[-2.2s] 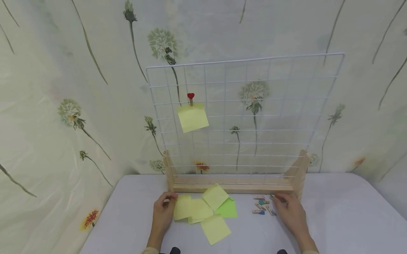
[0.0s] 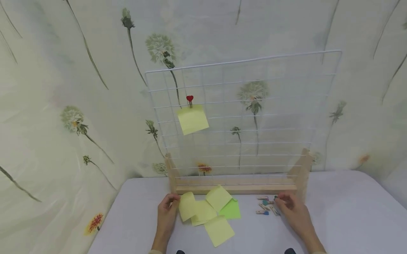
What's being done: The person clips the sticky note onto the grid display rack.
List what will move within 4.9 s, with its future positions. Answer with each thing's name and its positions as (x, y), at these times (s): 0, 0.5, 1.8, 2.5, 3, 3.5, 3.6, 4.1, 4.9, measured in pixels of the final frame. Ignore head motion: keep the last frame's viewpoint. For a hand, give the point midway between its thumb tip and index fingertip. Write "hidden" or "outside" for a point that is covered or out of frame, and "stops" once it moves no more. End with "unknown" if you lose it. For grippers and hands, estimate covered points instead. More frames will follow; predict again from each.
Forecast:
yellow sticky note: (187, 206) (192, 200) (209, 190) (216, 181) (222, 176) (226, 167) (226, 166) (227, 160) (226, 148)
green heart clothespin: (276, 198) (276, 198) (269, 198) (266, 194) (261, 190) (262, 186) (262, 186) (262, 182) (261, 166)
left hand: (188, 195) (190, 193) (208, 180) (214, 169) (220, 164) (224, 155) (224, 153) (226, 146) (224, 135)
right hand: (282, 194) (281, 193) (275, 192) (273, 189) (270, 187) (270, 183) (269, 183) (270, 177) (270, 163)

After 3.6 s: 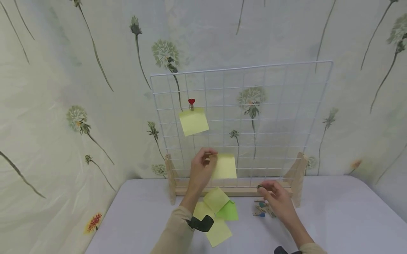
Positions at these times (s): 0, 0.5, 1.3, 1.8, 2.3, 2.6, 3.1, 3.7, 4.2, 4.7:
yellow sticky note: (225, 167) (226, 160) (225, 149) (225, 143) (229, 139) (230, 137) (228, 131) (226, 126) (228, 125) (229, 122)
green heart clothespin: (259, 188) (259, 183) (258, 167) (256, 161) (254, 156) (256, 154) (255, 152) (251, 148) (249, 140) (244, 132)
left hand: (223, 154) (225, 148) (223, 136) (221, 131) (225, 128) (227, 125) (225, 120) (223, 115) (226, 114) (226, 112)
right hand: (266, 184) (267, 179) (266, 164) (264, 159) (263, 153) (265, 152) (263, 151) (260, 147) (258, 139) (253, 130)

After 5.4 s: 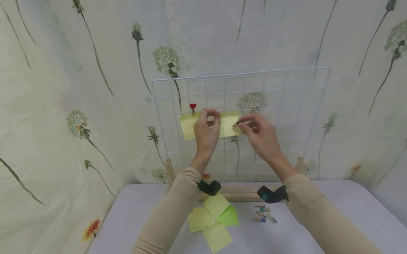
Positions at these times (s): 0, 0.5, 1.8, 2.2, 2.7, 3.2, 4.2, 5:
green heart clothespin: (236, 124) (235, 115) (228, 107) stops
right hand: (246, 122) (245, 114) (236, 106) (235, 105) (234, 105) (233, 105) (235, 105) (239, 105)

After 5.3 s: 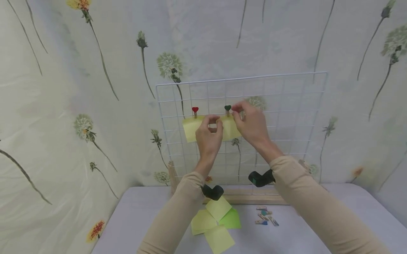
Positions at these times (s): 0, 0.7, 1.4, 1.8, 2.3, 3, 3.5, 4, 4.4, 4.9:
left hand: (227, 120) (227, 122) (228, 127) (228, 131) (229, 136) (230, 141) (230, 144) (226, 154) (225, 162) (224, 170)
right hand: (240, 111) (243, 117) (245, 132) (247, 142) (252, 154) (255, 167) (258, 173) (260, 180) (261, 183) (262, 188)

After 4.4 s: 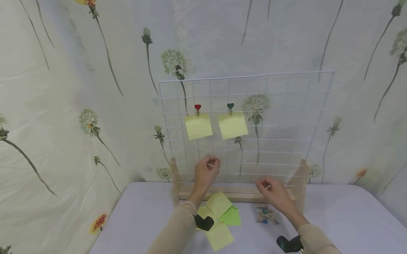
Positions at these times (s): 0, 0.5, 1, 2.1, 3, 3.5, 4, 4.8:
yellow sticky note: (220, 236) (220, 236) (220, 236) (220, 236) (220, 236) (220, 238) (221, 239) (215, 224)
left hand: (227, 160) (226, 168) (225, 184) (225, 206) (225, 215) (225, 224) (226, 228) (216, 211)
right hand: (262, 183) (264, 187) (268, 194) (276, 206) (284, 205) (285, 205) (281, 207) (284, 209)

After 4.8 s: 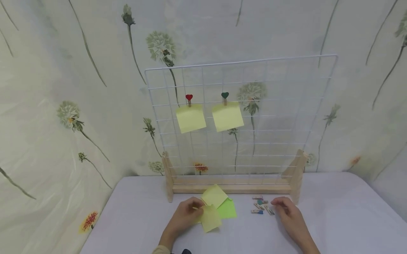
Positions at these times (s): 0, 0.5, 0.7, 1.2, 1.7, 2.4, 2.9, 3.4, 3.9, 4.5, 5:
yellow sticky note: (211, 219) (208, 219) (208, 219) (209, 219) (209, 219) (209, 220) (211, 219) (219, 213) (226, 203) (235, 198) (235, 188)
pale wooden clothespin: (269, 210) (269, 210) (265, 208) (263, 207) (262, 205) (263, 204) (263, 205) (265, 202) (263, 202) (268, 199) (269, 186)
left hand: (212, 205) (210, 203) (210, 203) (210, 203) (210, 204) (211, 205) (212, 204) (219, 198) (227, 188) (237, 181) (236, 173)
right hand: (280, 200) (276, 207) (275, 207) (271, 207) (270, 209) (272, 202) (273, 202) (275, 199) (273, 198) (277, 193) (277, 181)

